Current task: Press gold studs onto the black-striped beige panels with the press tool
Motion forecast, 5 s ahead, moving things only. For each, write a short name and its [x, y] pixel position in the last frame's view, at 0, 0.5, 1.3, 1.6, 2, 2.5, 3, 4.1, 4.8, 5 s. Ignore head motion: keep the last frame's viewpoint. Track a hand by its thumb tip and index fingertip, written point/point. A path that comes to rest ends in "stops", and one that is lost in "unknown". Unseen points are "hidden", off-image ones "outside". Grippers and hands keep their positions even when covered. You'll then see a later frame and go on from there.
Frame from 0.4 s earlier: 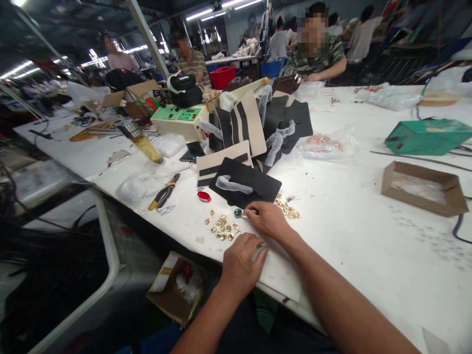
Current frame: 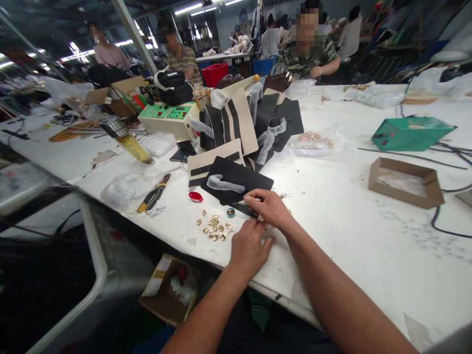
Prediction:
small cream-handled pointed tool: [251, 201] [258, 190] [232, 218] [233, 219] [235, 221] [244, 207] [241, 212] [272, 177] [258, 190] [244, 202]
gold stud: hidden hidden hidden hidden hidden hidden hidden hidden [262, 218] [232, 229]
left hand: [270, 238]/[269, 225] [276, 223]/[276, 222] [221, 237]/[222, 237] [222, 238]/[223, 237] [221, 238]/[223, 236] [215, 237]/[214, 235] [218, 239]/[216, 233] [278, 208]/[275, 206] [260, 220]/[260, 219] [233, 231]/[232, 229]
right hand: [246, 198]/[245, 203] [253, 190]/[252, 187] [225, 220]/[229, 222] [226, 220]/[230, 222] [229, 226]/[230, 225] [239, 209]/[241, 208] [237, 212]/[238, 213] [272, 175]/[270, 178] [253, 189]/[254, 188] [239, 200]/[240, 203]

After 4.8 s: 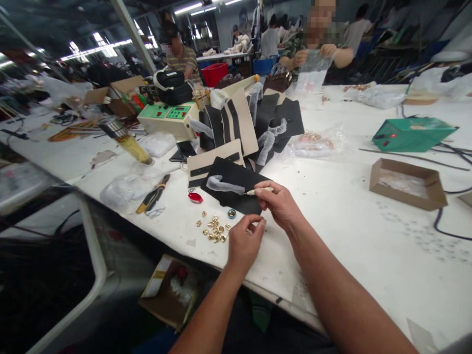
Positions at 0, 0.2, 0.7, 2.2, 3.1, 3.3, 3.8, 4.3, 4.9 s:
small cream-handled pointed tool: [258, 192] [244, 204] [235, 216] [236, 216] [236, 216] [238, 217] [245, 207] [246, 209] [267, 183]
gold stud: [263, 219] [233, 231] [227, 230] [227, 230] [226, 230] [225, 230] [212, 227] hidden hidden
left hand: [261, 221]/[260, 220] [233, 233]/[232, 230] [227, 234]/[225, 230] [225, 233]/[224, 229] [225, 233]/[224, 229] [225, 233]/[223, 229] [211, 231]/[209, 227] [223, 238]/[221, 232] [283, 220]/[279, 215]
right hand: [254, 190]/[255, 189] [239, 202]/[240, 204] [229, 212]/[233, 217] [230, 213]/[232, 217] [229, 214]/[232, 218] [229, 211]/[238, 222] [241, 211]/[239, 209] [244, 211]/[243, 210] [271, 179]/[270, 182]

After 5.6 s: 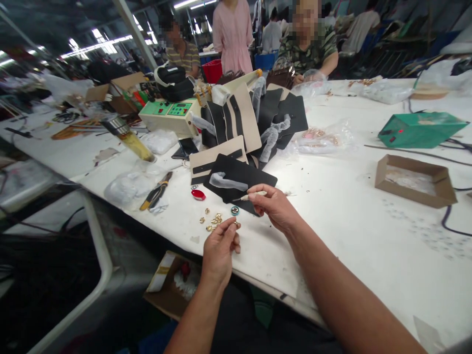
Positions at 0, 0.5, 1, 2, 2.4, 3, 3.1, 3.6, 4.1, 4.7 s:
small cream-handled pointed tool: [251, 196] [241, 209] [242, 210] [248, 206] [247, 209] [268, 184] [278, 177] [282, 174] [256, 191] [242, 208]
gold stud: [237, 223] [227, 225] [228, 225] [219, 228] hidden hidden hidden hidden hidden hidden
gold stud: hidden hidden hidden hidden hidden hidden hidden hidden [241, 221] [231, 224]
left hand: [238, 224]/[235, 219] [228, 227]/[225, 223] [229, 227]/[226, 223] [217, 230]/[218, 228] [226, 239]/[227, 235] [276, 225]/[276, 216] [282, 219]/[280, 208] [289, 208]/[288, 206] [240, 223]/[243, 224] [228, 227]/[230, 225]
right hand: [248, 195]/[248, 194] [235, 206]/[239, 211] [235, 208]/[239, 211] [246, 207]/[246, 204] [245, 210]/[246, 209] [268, 180]/[268, 182] [281, 172]/[281, 174] [288, 168]/[287, 171] [254, 189]/[254, 188] [237, 202]/[240, 208]

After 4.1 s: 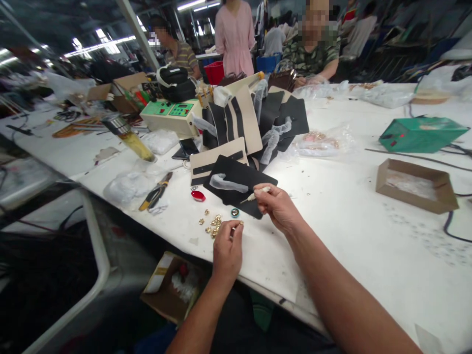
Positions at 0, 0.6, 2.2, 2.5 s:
small cream-handled pointed tool: [257, 194] [242, 210] hidden [263, 186]
gold stud: [241, 223] [230, 227] hidden [232, 212]
left hand: [240, 225]/[243, 226] [228, 230]/[230, 227] unknown
right hand: [254, 191]/[255, 190] [237, 205]/[240, 210] unknown

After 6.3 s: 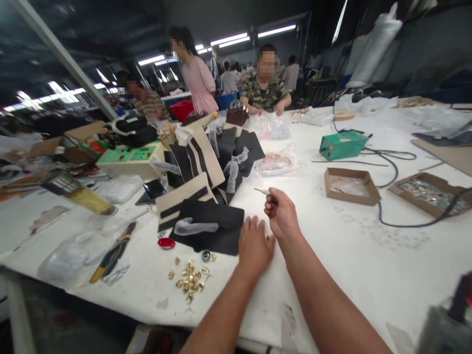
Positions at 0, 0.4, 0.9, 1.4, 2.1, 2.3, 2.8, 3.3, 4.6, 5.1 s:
small cream-handled pointed tool: [267, 193] [261, 198] [254, 204] [245, 210] [220, 255] [219, 257] [220, 253] [219, 245] [201, 268] [203, 269]
bunch of gold studs: [264, 236] [260, 246] [254, 261] [248, 275] [257, 276] stops
gold stud: hidden hidden hidden hidden hidden hidden hidden [232, 279] [191, 283] [193, 282]
left hand: [272, 238]/[265, 224] [263, 261]/[272, 258] unknown
right hand: [271, 190]/[272, 195] [264, 194]/[264, 200] [256, 199]/[257, 205] [247, 205]/[249, 211] [215, 258]/[217, 255] [215, 260]/[215, 259] [215, 256]/[216, 255] [214, 244]/[218, 245] [191, 272]/[199, 270] [194, 275]/[196, 271]

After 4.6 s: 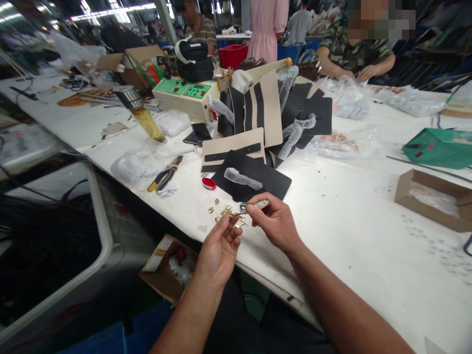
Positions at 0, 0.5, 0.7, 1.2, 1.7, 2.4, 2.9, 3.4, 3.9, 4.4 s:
small cream-handled pointed tool: [254, 207] [254, 209] [251, 211] [261, 202] [260, 204] [275, 190] [268, 195] [257, 206] [254, 210] [251, 215]
gold stud: [231, 217] [233, 217] [230, 218] [217, 213] hidden hidden hidden hidden hidden hidden
gold stud: hidden hidden hidden hidden hidden hidden [268, 232] [240, 221] [240, 221] [236, 224]
left hand: [228, 218]/[230, 213] [229, 216]/[232, 212] [226, 214]/[226, 213] [219, 214]/[216, 212] [227, 223]/[224, 212] [285, 240]/[286, 234] [267, 236]/[270, 234] [242, 226]/[236, 218] [241, 226]/[237, 223] [236, 229]/[236, 226]
right hand: [246, 207]/[249, 208] [246, 210]/[246, 208] [243, 212]/[242, 212] [257, 203]/[256, 201] [257, 205]/[255, 205] [273, 188]/[271, 189] [267, 192]/[265, 192] [251, 206]/[252, 205] [247, 211]/[248, 212] [246, 216]/[245, 218]

